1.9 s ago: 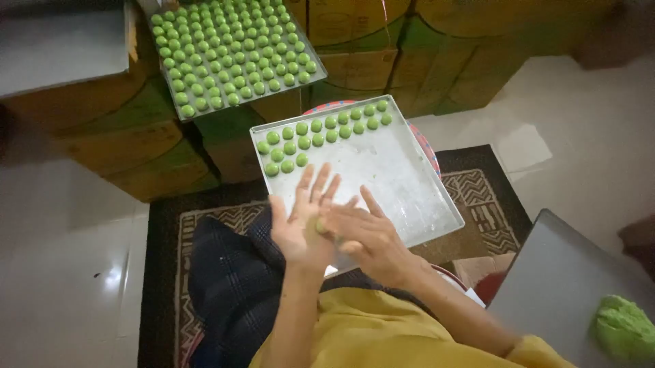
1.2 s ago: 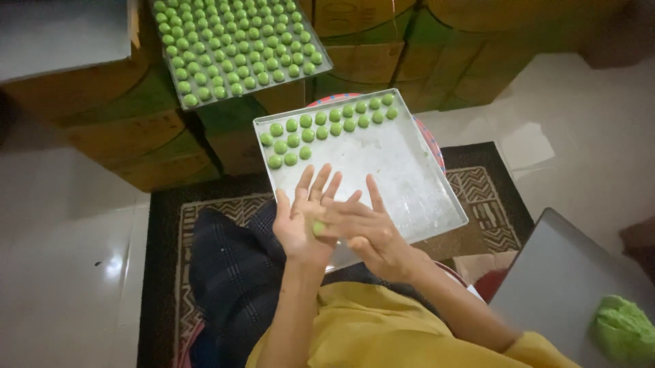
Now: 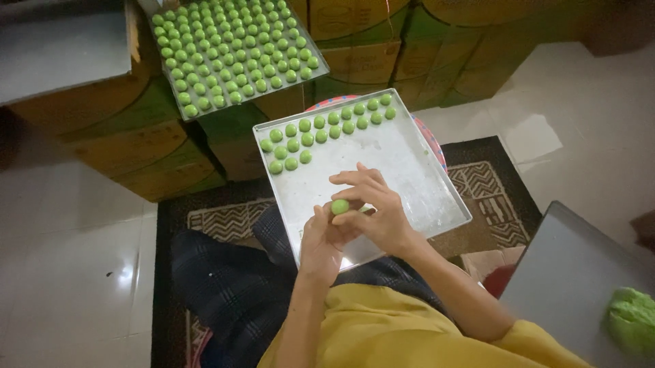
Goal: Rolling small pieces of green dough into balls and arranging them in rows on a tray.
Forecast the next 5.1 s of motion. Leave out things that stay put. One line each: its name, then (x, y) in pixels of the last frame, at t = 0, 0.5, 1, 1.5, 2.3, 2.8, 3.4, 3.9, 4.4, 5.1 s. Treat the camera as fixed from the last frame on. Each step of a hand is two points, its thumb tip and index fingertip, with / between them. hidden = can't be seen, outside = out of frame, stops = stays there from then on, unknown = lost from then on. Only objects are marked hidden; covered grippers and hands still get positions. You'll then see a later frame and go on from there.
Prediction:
small green dough ball: (340, 206) (334, 206) (327, 149) (320, 151) stops
small green dough ball: hidden hidden hidden hidden hidden (364, 204) (343, 205) (346, 209) (343, 210) (330, 208)
left hand: (311, 205)/(350, 206) (317, 197)/(346, 207) (306, 203)/(323, 193) (308, 204)/(326, 195) (325, 206)/(330, 193) (334, 211)/(336, 199) (332, 207)/(330, 198) (341, 209)/(345, 202) (337, 213)/(343, 204) (320, 208)/(330, 192)
right hand: (329, 224)/(333, 198) (326, 219)/(325, 196) (327, 158)/(326, 144) (321, 158)/(317, 146) (358, 227)/(357, 208) (362, 212)/(362, 197) (342, 222)/(340, 196) (340, 216)/(332, 197) (338, 220)/(338, 204) (363, 201)/(353, 195)

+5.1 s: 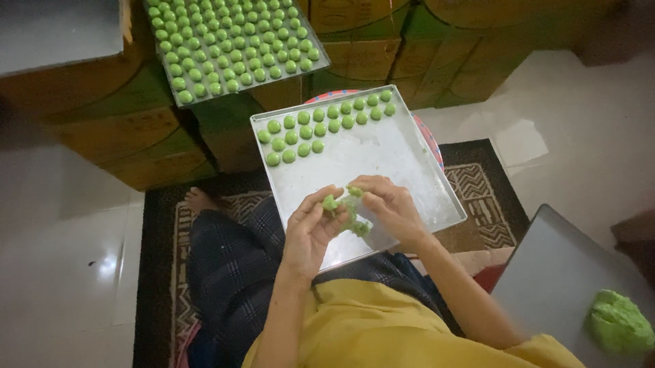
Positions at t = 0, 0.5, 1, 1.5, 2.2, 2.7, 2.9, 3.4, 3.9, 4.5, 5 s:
small green dough ball: (330, 203) (333, 212) (347, 207) (346, 209) (331, 207) (330, 213) (332, 208) (329, 215) (325, 222) stops
left hand: (319, 203)/(330, 186) (322, 200)/(325, 183) (341, 211)/(340, 201) (331, 207)/(346, 200) (321, 203)/(333, 191) (320, 203)/(326, 189) (322, 199)/(327, 180) (301, 188)/(343, 166) (273, 182)/(319, 153) (273, 186)/(319, 156) (285, 187)/(329, 158)
right hand: (364, 197)/(353, 191) (343, 218)/(344, 190) (344, 215)/(344, 195) (340, 227)/(336, 192) (362, 198)/(350, 192) (349, 212)/(345, 207) (357, 216)/(353, 183) (347, 252)/(325, 203) (359, 252)/(326, 223) (351, 254)/(327, 211) (345, 274)/(314, 228)

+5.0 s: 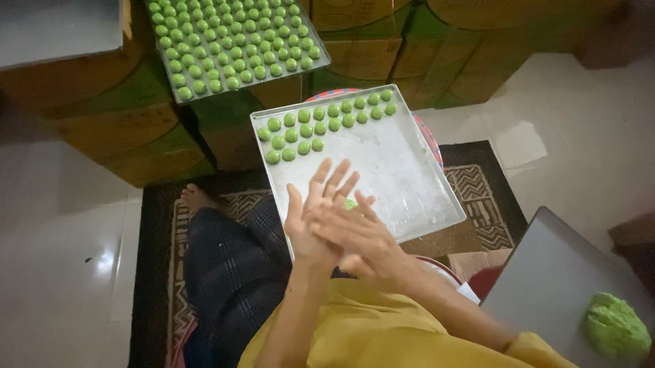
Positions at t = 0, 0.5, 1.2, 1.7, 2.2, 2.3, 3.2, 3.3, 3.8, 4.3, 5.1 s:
small green dough ball: (324, 226) (322, 230) (346, 211) (341, 211) (336, 211) (337, 213) (330, 213) (329, 215) (326, 223) (322, 231) (333, 203)
left hand: (284, 186)/(328, 158) (273, 184)/(309, 161) (335, 205)/(338, 188) (348, 208)/(354, 217) (329, 202)/(337, 201) (331, 203)/(336, 207) (283, 193)/(326, 167) (276, 187)/(319, 160) (286, 190)/(334, 164) (276, 190)/(314, 163) (291, 194)/(346, 185)
right hand: (343, 274)/(312, 228) (369, 253)/(324, 237) (340, 234)/(340, 187) (342, 219)/(345, 213) (357, 212)/(350, 215) (345, 223)/(347, 209) (339, 257)/(324, 200) (357, 275)/(320, 232) (338, 259)/(320, 214) (365, 258)/(320, 232) (320, 220)/(322, 194)

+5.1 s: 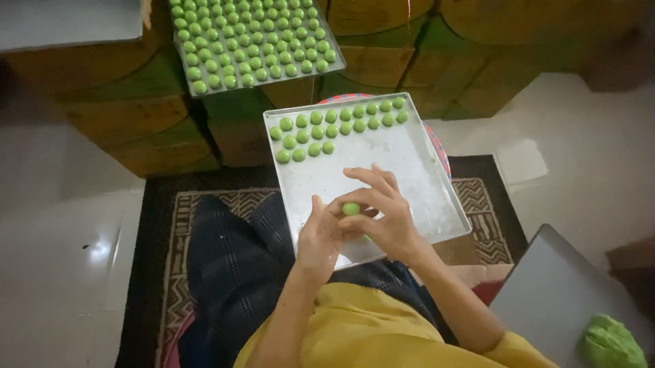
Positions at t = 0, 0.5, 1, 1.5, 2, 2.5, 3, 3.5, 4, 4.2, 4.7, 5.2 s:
small green dough ball: (351, 209) (353, 144) stops
left hand: (308, 197)/(362, 192) (312, 206)/(334, 192) (317, 208)/(335, 195) (319, 210)/(335, 197) (323, 207)/(332, 197) (332, 210)/(339, 199) (345, 215)/(346, 202) (361, 222)/(359, 201) (353, 220)/(357, 200) (354, 221)/(357, 201) (362, 217)/(363, 201) (360, 220)/(362, 204)
right hand: (336, 224)/(339, 199) (348, 157)/(350, 134) (348, 156)/(344, 137) (364, 152)/(348, 136) (359, 235)/(360, 211) (358, 234)/(356, 200) (361, 227)/(355, 216) (370, 223)/(368, 206) (369, 228)/(368, 206) (377, 221)/(376, 203) (367, 217)/(367, 203) (367, 211)/(366, 203)

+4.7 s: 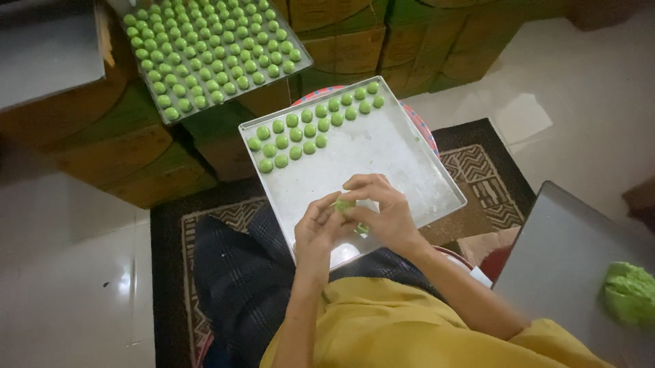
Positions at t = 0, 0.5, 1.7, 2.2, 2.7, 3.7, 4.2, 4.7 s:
small green dough ball: (343, 205) (336, 208) (341, 215) (339, 215) (326, 214) (319, 228) (316, 236) (320, 234)
left hand: (341, 211)/(340, 194) (340, 214)/(340, 197) (336, 215)/(338, 200) (340, 218)/(347, 213) (319, 214)/(331, 197) (288, 197)/(331, 167) (269, 190)/(306, 157) (269, 201)/(315, 162)
right hand: (344, 210)/(341, 196) (342, 205)/(339, 197) (337, 235)/(328, 203) (338, 225)/(335, 202) (357, 196)/(343, 194) (338, 263)/(314, 213) (359, 287)/(312, 249) (344, 266)/(315, 223)

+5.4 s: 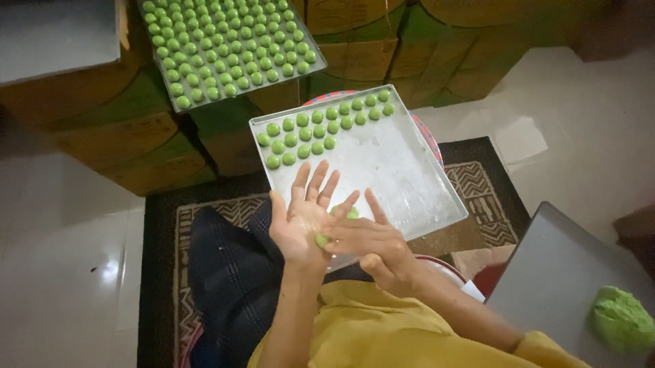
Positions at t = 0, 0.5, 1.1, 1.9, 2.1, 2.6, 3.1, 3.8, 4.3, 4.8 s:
small green dough ball: (322, 240) (328, 232) (345, 216) (351, 219) (347, 216) (342, 218) (337, 220) (360, 207) (365, 190) hidden
left hand: (268, 191)/(306, 163) (278, 192)/(321, 163) (328, 202)/(347, 184) (322, 193)/(352, 213) (335, 202)/(358, 216) (294, 192)/(326, 166) (295, 181)/(336, 155) (319, 175)/(357, 153) (327, 185)/(368, 173) (280, 179)/(318, 152)
right hand: (371, 268)/(326, 249) (357, 259)/(322, 222) (334, 233)/(338, 207) (334, 241)/(336, 206) (338, 250)/(331, 199) (335, 290)/(315, 231) (363, 243)/(334, 209) (357, 219)/(355, 194) (356, 202)/(361, 177) (373, 274)/(320, 243)

